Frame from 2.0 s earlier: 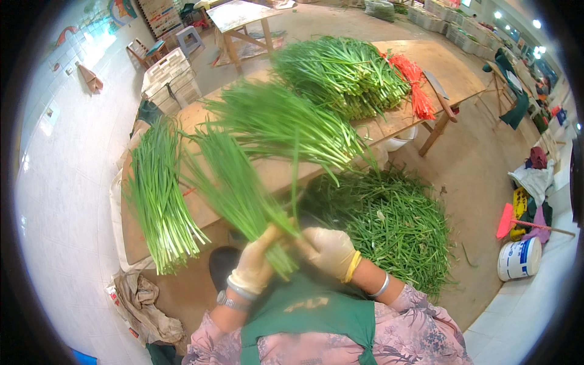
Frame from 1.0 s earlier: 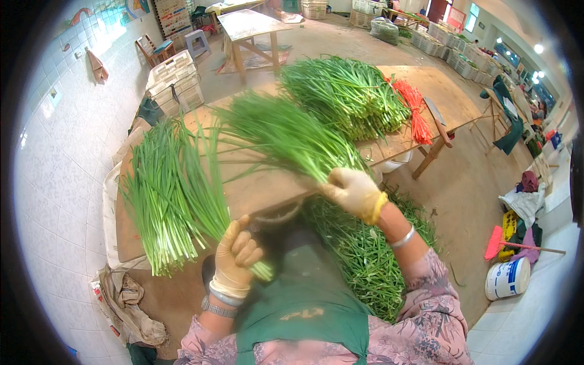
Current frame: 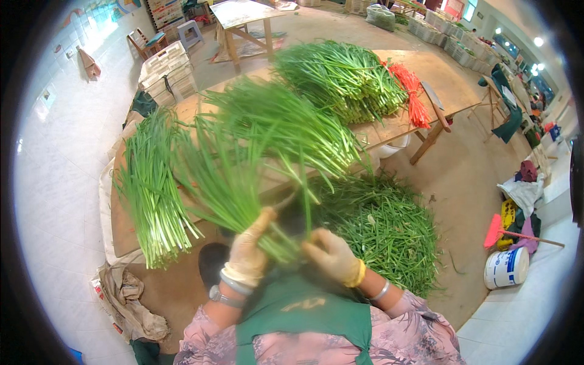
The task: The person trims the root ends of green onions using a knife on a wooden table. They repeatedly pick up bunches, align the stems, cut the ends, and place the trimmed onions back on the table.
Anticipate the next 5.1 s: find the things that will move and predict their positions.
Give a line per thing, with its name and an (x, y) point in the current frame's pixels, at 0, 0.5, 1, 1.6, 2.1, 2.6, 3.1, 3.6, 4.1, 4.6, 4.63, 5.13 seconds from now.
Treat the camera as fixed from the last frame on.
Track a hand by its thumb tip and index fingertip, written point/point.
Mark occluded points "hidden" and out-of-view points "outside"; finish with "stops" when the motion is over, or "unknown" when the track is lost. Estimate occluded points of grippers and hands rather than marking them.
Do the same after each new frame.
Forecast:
gathered bunch of green onions: (233, 193) (214, 184) (232, 185) (184, 186) (229, 191) (222, 197) (224, 191) (217, 189) (199, 194) (221, 202) (220, 203) (231, 197)
green onion stalk: hidden hidden hidden hidden hidden hidden hidden hidden (246, 162) (259, 202) (258, 204) hidden
left hand: (265, 217)/(269, 211) (241, 205)/(253, 197) (262, 215)/(270, 214) (206, 199)/(222, 182) (273, 219)/(280, 217) (260, 216)/(267, 216) (263, 217)/(270, 217) (252, 217)/(260, 217) (229, 212)/(241, 202) (258, 225)/(270, 218) (260, 225)/(271, 218) (271, 225)/(281, 221)
right hand: (307, 250)/(310, 246) (306, 183)/(311, 191) (320, 243)/(321, 248) (333, 170)/(340, 173) (292, 246)/(294, 242) (314, 256)/(317, 253) (285, 237)/(281, 237) (341, 211)/(344, 203) (299, 157)/(304, 156) (300, 236)/(303, 230) (299, 240)/(302, 233) (288, 238)/(283, 241)

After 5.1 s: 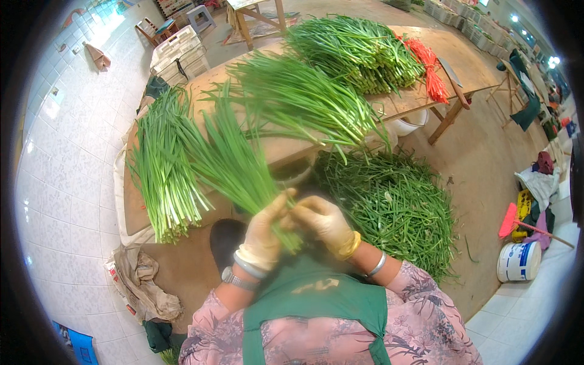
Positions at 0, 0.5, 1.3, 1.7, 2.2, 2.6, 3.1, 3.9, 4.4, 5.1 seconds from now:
gathered bunch of green onions: (241, 169) (247, 170) (246, 169) (239, 167) (213, 166) (247, 166) (251, 162) (247, 169) (239, 164) (214, 166)
left hand: (282, 197)/(293, 193) (289, 201)/(296, 198) (286, 199)/(292, 196) (279, 192)/(286, 188) (242, 184)/(254, 175) (290, 193)/(290, 197) (291, 194)/(294, 192) (288, 200)/(293, 193) (271, 191)/(285, 183) (237, 192)/(250, 185)
right hand: (299, 210)/(294, 214) (316, 221)/(316, 221) (300, 206)/(299, 211) (377, 226)/(384, 225) (306, 130)/(315, 128) (306, 215)/(308, 211) (307, 208)/(306, 209) (314, 215)/(308, 215) (359, 179)/(358, 168) (341, 161)/(341, 153)

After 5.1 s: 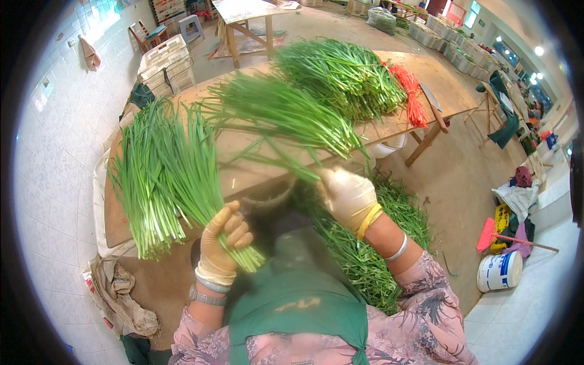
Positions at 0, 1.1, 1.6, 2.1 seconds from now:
gathered bunch of green onions: (201, 184) (223, 189) (200, 183) (212, 191)
loose pile of green onions: (292, 115) (292, 115) (291, 117) (293, 146)
left hand: (223, 211)/(235, 205) (251, 218)/(262, 210) (228, 215)/(240, 209) (242, 215)/(255, 211)
right hand: (323, 184)/(324, 176) (366, 202)/(369, 186) (326, 160)/(333, 163) (369, 154)/(354, 159)

